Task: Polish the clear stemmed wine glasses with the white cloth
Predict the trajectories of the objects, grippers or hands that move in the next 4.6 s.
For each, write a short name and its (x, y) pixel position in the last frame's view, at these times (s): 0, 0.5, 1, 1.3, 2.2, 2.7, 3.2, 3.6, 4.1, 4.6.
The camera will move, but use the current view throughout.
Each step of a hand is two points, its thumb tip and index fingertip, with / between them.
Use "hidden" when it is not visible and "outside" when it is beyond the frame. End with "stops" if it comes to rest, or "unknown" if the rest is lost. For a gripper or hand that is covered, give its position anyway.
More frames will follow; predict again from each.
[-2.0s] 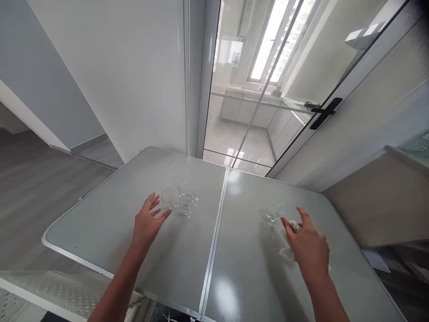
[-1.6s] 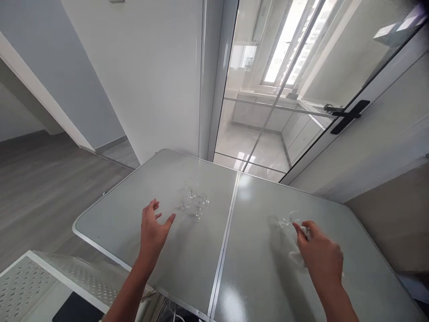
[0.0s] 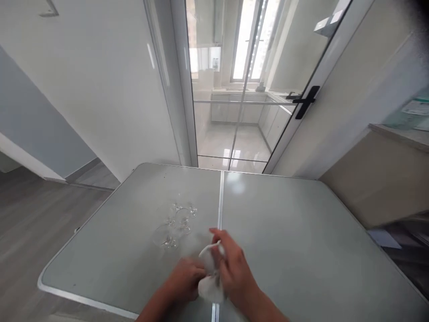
white cloth: (210, 276) (235, 254) (248, 263) (247, 247) (240, 241) (238, 239) (239, 240) (233, 231) (227, 262) (224, 271)
clear stemmed wine glass: (183, 222) (183, 222) (183, 222) (183, 222) (183, 222) (183, 222) (197, 239) (212, 248) (220, 253) (220, 271)
left hand: (209, 279)/(205, 286) (208, 271)/(200, 285) (208, 269)/(200, 283) (208, 266)/(200, 277) (198, 249)/(195, 236) (199, 234)/(184, 220) (204, 238)/(205, 231) (211, 257)/(212, 254) (214, 259)/(219, 254) (218, 272)/(218, 269)
right hand: (215, 243)/(209, 229) (244, 227)/(239, 233) (250, 234)/(248, 238) (260, 234)/(255, 230) (256, 241)/(250, 233) (254, 237)/(247, 230) (254, 240)/(248, 233) (241, 242)/(236, 229) (229, 268)/(228, 259) (222, 283)/(218, 265)

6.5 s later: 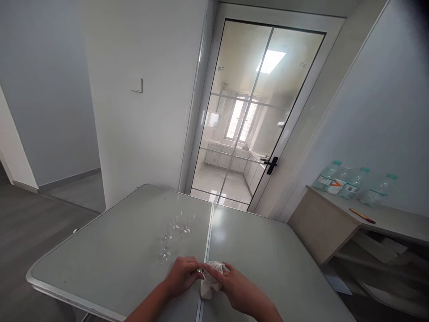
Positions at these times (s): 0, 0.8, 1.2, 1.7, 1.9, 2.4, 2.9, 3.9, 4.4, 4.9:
white cloth: hidden (212, 268) (211, 268) (210, 281) (212, 280) (209, 271) (213, 267) (206, 252) (203, 245) (207, 247)
clear stemmed wine glass: (208, 273) (207, 268) (206, 262) (207, 271) (209, 269) (208, 263) (209, 263) (205, 253) stops
left hand: (203, 270)/(203, 270) (203, 270)/(203, 269) (201, 265)/(198, 269) (206, 273)/(203, 272) (203, 270)/(201, 271) (204, 268)/(197, 277) (207, 264)/(193, 278) (204, 253)/(197, 268) unknown

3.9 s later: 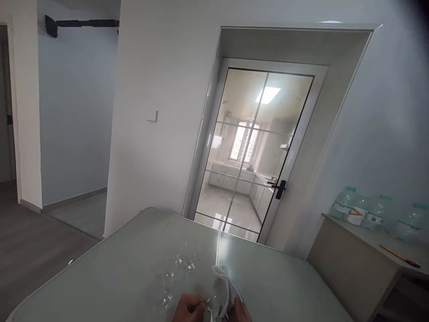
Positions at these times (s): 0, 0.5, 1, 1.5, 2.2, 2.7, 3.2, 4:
white cloth: (215, 299) (212, 289) (216, 292) (221, 296) (218, 287) (228, 285) (223, 295) (242, 290)
clear stemmed wine glass: (214, 301) (215, 300) (216, 298) (218, 292) (210, 283) (218, 291) (219, 300) (233, 294)

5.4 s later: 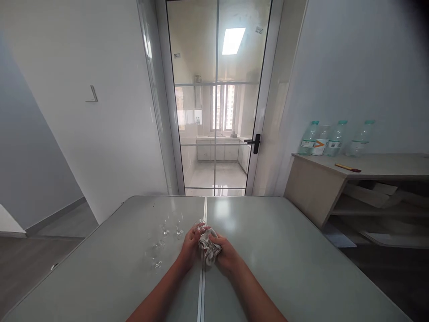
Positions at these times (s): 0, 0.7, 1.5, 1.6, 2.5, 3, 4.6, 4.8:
white cloth: (210, 246) (208, 241) (206, 255) (209, 251) (203, 240) (206, 236) (219, 238) (225, 231)
left hand: (200, 231)/(204, 224) (203, 234)/(199, 222) (194, 227)/(203, 223) (193, 227)/(201, 222) (195, 228)/(199, 220) (197, 229)/(197, 219) (209, 243)/(201, 227) (208, 242)/(201, 226)
right hand: (208, 236)/(206, 236) (204, 244)/(212, 244) (204, 238)/(207, 243) (207, 235)/(210, 240) (200, 244)/(206, 246) (209, 233)/(212, 237) (217, 230)/(218, 230) (223, 230)/(223, 231)

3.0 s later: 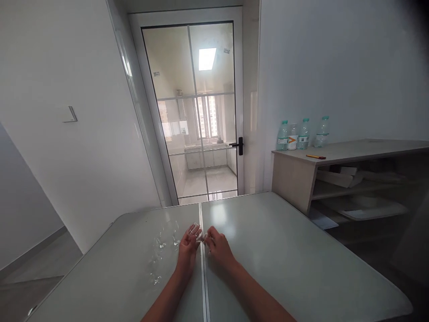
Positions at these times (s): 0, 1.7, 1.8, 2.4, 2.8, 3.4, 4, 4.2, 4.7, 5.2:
white cloth: (204, 241) (218, 241) (222, 233) (205, 254) (204, 253) hidden hidden hidden hidden hidden
clear stemmed wine glass: (196, 236) (200, 239) (202, 240) (196, 237) (199, 236) (216, 225) (227, 221) stops
clear stemmed wine glass: (176, 235) (176, 235) (176, 235) (176, 235) (176, 235) (176, 235) (176, 235) (176, 235) (181, 236) (211, 240)
left hand: (194, 235)/(194, 226) (208, 247)/(198, 233) (207, 245)/(197, 232) (202, 240)/(194, 227) (202, 238)/(197, 224) (192, 233)/(187, 228) (187, 235)/(172, 223) (184, 233)/(171, 225) (186, 234)/(186, 233) (209, 249)/(207, 243)
right hand: (206, 237)/(210, 241) (214, 233)/(215, 233) (220, 232)/(220, 233) (209, 256)/(197, 252) (210, 256)/(196, 248) (219, 244)/(214, 240) (228, 239)/(225, 229) (227, 239)/(225, 229) (222, 242)/(219, 242) (208, 235)/(208, 241)

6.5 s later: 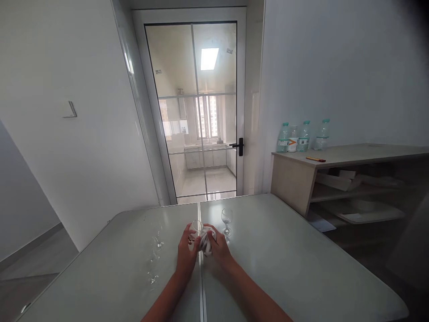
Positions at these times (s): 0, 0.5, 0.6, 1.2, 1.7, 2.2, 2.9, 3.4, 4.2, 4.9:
white cloth: (204, 241) (210, 238) (210, 237) (208, 235) (204, 242) (204, 240) (210, 243) (208, 248) (211, 244) (213, 241)
clear stemmed wine glass: (196, 233) (203, 242) (204, 241) (202, 237) (203, 243) (201, 243) (204, 250) (204, 255) (205, 253) (206, 251)
left hand: (198, 236)/(192, 224) (207, 247)/(204, 233) (206, 246)/(203, 232) (202, 245)/(199, 229) (203, 249)/(203, 233) (202, 247)/(199, 231) (209, 243)/(210, 252) (204, 243)/(211, 251) (205, 243)/(212, 246) (208, 245)/(212, 245)
right hand: (209, 230)/(203, 227) (210, 232)/(209, 228) (209, 233)/(208, 232) (210, 232)/(208, 231) (206, 239)/(204, 237) (209, 244)/(204, 238) (212, 235)/(210, 233) (210, 238)/(208, 238) (212, 232)/(212, 232) (214, 230)/(214, 230)

